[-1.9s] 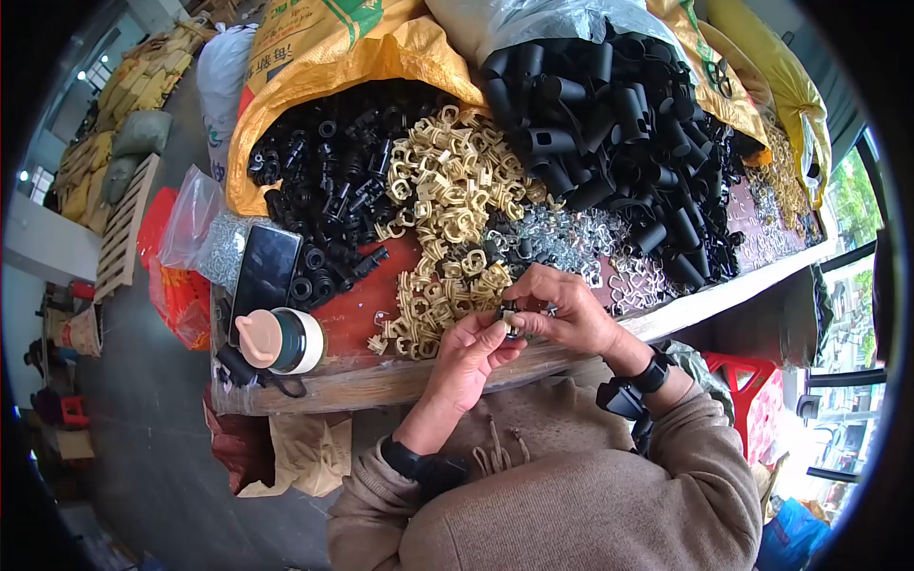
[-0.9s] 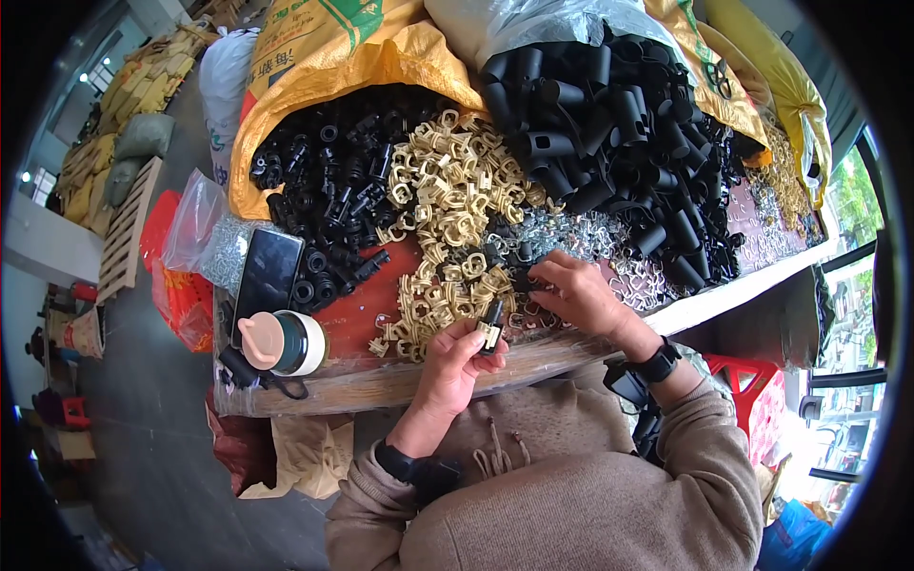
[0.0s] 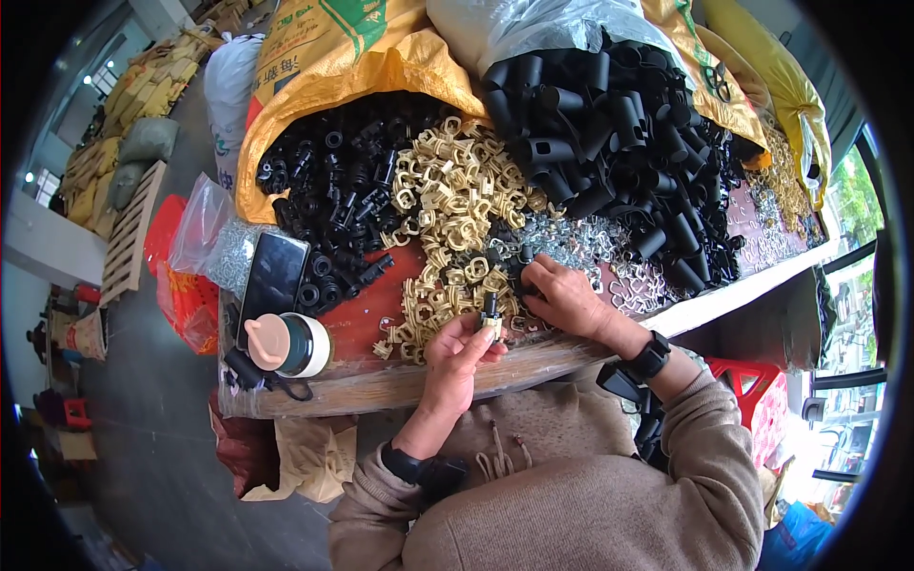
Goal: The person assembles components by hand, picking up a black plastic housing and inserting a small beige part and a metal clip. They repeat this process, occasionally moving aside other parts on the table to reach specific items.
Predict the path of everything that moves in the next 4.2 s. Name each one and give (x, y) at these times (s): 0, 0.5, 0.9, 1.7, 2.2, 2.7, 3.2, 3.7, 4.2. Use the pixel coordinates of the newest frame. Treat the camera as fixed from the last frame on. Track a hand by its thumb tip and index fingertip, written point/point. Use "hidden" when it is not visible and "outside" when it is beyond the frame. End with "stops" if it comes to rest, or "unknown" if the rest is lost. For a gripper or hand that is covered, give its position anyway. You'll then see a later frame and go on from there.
black plastic core with beige clip: (490, 317) (494, 315) (497, 314) (518, 329) (517, 334) (517, 329) (514, 332) (523, 343) (507, 347)
black cylindrical housing: (650, 244) (650, 244) (650, 244) (650, 244) (637, 239) (626, 234) (619, 251) (540, 312) (549, 336)
right hand: (530, 299)/(530, 279) (531, 300)/(526, 283) (530, 310)/(517, 298) (526, 346)/(531, 320) (657, 271)/(647, 253) (641, 249)/(639, 226) (632, 274)/(633, 238) (565, 330)/(549, 294) (576, 352)/(561, 315)

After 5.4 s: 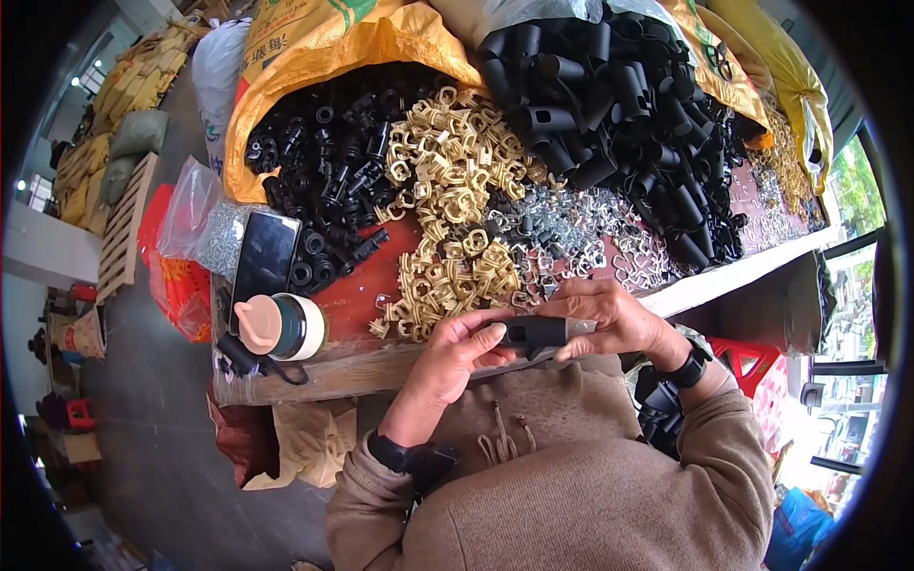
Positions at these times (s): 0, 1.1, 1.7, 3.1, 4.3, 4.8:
black cylindrical housing: (534, 333) (554, 333) (699, 325) hidden hidden hidden
black plastic core: (370, 244) (370, 244) (370, 244) (470, 292) (488, 265) (493, 266)
left hand: (502, 328)/(512, 316) (546, 356)/(544, 299) (501, 308)/(487, 270) (441, 299)/(452, 274) (498, 273)/(500, 256) (507, 260)/(500, 252)
right hand: (564, 366)/(540, 310) (539, 364)/(530, 321) (691, 340)/(688, 331) (603, 261)/(602, 254) (549, 231)/(554, 229) (524, 252)/(532, 262)

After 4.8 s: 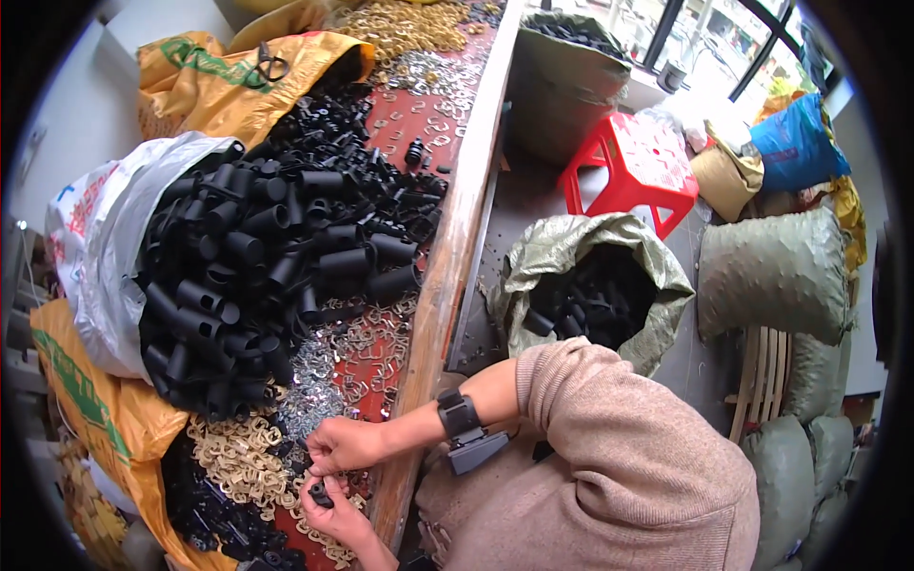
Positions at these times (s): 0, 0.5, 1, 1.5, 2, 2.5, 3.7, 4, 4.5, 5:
black plastic core: (321, 494) (325, 504) (329, 530) (326, 506) (331, 494) (348, 498) (338, 496) (332, 498) (324, 508) (330, 510)
small metal clip: hidden hidden hidden hidden hidden hidden hidden (349, 442) (334, 485) (343, 476)
left hand: (325, 476)/(319, 474) (332, 487)/(328, 484) (334, 508)/(330, 508) (341, 488)/(340, 488) (335, 501)/(337, 473) (358, 503)/(359, 477) (354, 503)/(354, 490) (349, 504)/(348, 490) (343, 514)/(336, 494) (344, 522)/(335, 504)
right hand: (317, 474)/(330, 466) (321, 478)/(338, 474) (325, 498)/(342, 506) (338, 478)/(346, 476) (359, 489)/(355, 484) (378, 495)/(366, 491) (362, 411)/(356, 404) (345, 434)/(359, 439) (343, 486)/(335, 483) (345, 478)/(360, 477)

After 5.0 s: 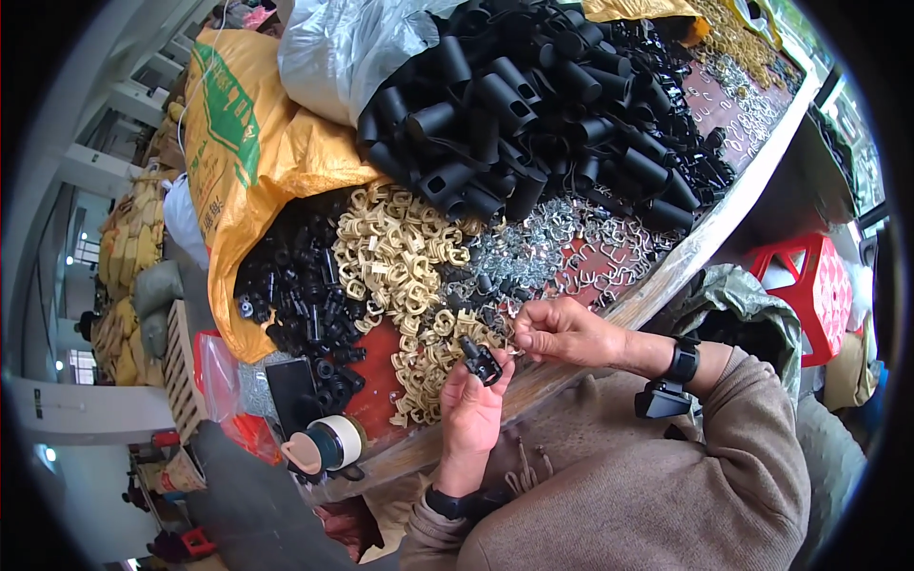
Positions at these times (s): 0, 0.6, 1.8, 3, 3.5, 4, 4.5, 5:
black plastic core: (480, 361) (506, 363) (465, 368) (486, 365) (483, 373) (475, 367) (473, 360) (470, 340)
beige plastic clip: hidden hidden hidden (490, 375) (490, 380) (481, 373) (480, 369) (478, 349)
left hand: (473, 381)/(477, 358) (496, 381)/(507, 357) (464, 384)/(476, 367) (484, 376)/(492, 357) (483, 382)/(497, 369) (470, 377)/(480, 366) (472, 374)/(480, 357) (473, 354)/(477, 337)
right hand: (520, 340)/(527, 349) (531, 378)/(533, 366) (503, 354)/(494, 343) (492, 370)/(495, 368) (512, 360)/(505, 334) (525, 289)/(523, 281) (513, 294)/(510, 285) (505, 316)/(499, 311)

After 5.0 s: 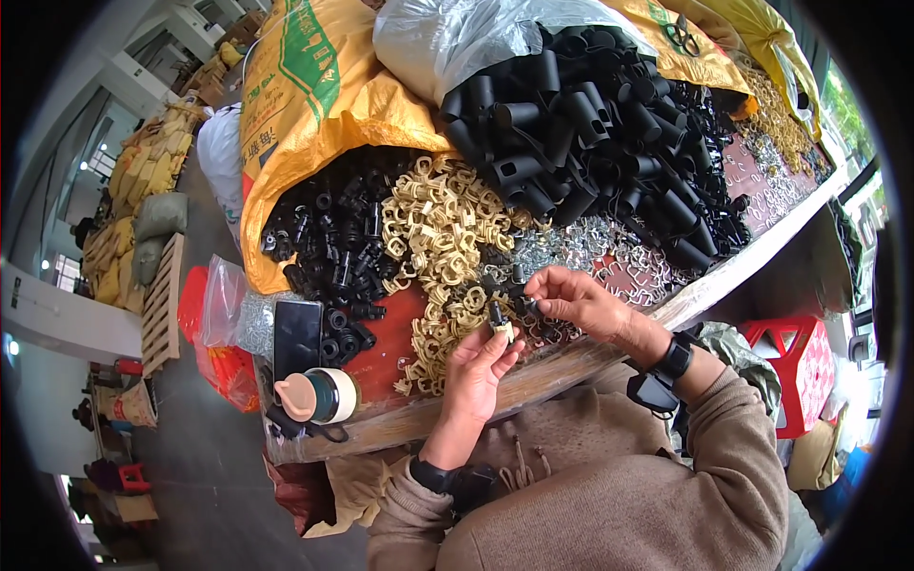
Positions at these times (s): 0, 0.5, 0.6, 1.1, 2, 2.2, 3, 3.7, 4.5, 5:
black plastic core: (498, 321) (514, 336) (519, 334) (525, 330) (521, 352) (521, 359) hidden hidden hidden hidden
beige plastic clip: (504, 331) (512, 335) (513, 335) (521, 339) (518, 356) (521, 362) hidden hidden hidden hidden
small black cap: (527, 303) (518, 324) (522, 323) hidden hidden hidden hidden hidden hidden hidden
black cylindrical housing: (574, 206) (574, 206) (574, 206) (575, 244) (570, 342) (567, 355) (566, 350) (565, 369) hidden hidden
left hand: (500, 334)/(505, 321) (507, 339)/(514, 325) (507, 339)/(515, 325) (515, 337)/(528, 334) (524, 356)/(526, 336) (529, 366)/(530, 346) (528, 356)/(530, 334) (532, 353)/(527, 322) (390, 346)/(373, 325) (395, 351)/(389, 337)
right hand: (539, 305)/(533, 299) (528, 343)/(525, 328) (530, 339)/(528, 324) (589, 240)/(569, 220) (583, 360)/(558, 329) (576, 371)/(553, 341) (567, 373)/(554, 348) (567, 411)/(529, 348) (717, 359)/(724, 349) (591, 301)/(592, 298)

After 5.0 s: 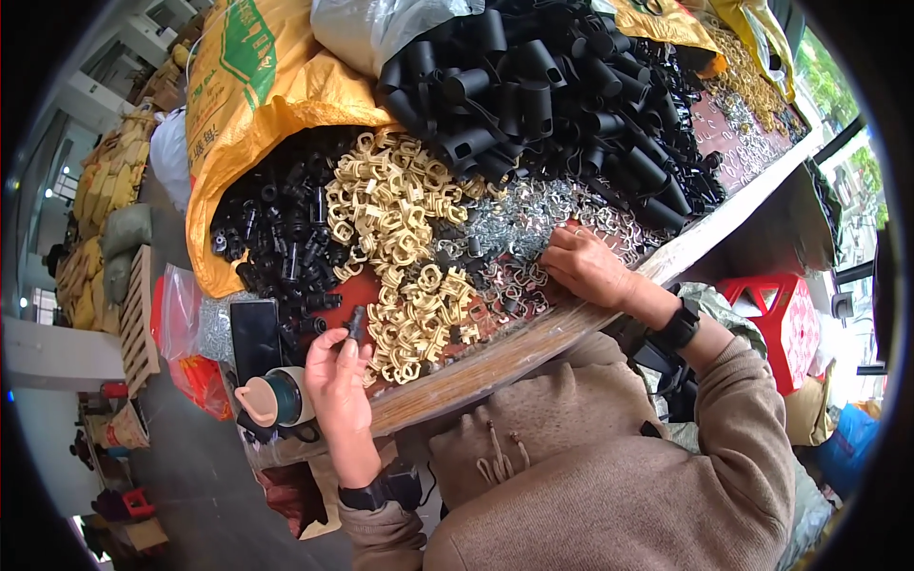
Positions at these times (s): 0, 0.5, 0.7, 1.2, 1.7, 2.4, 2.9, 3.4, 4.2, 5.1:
black plastic core: (354, 324) (437, 337) (449, 334) (459, 333) (463, 317) (465, 315) (484, 315) (502, 326) (460, 328) (485, 312)
left hand: (349, 344)/(342, 329) (412, 334)/(414, 313) (423, 334)/(426, 313) (430, 333)/(440, 320) (430, 323)/(446, 308) (441, 319)/(459, 309) (464, 329)/(476, 320) (487, 344)/(498, 328) (450, 345)/(464, 334) (472, 338)/(483, 322)
right hand: (555, 269)/(556, 265) (552, 277)/(556, 265) (552, 280)/(558, 265) (551, 270)/(549, 263) (548, 270)/(545, 265) (545, 275)/(544, 270) (540, 293)/(540, 284) (524, 343)/(518, 332) (574, 242)/(575, 231) (551, 266)/(552, 279)

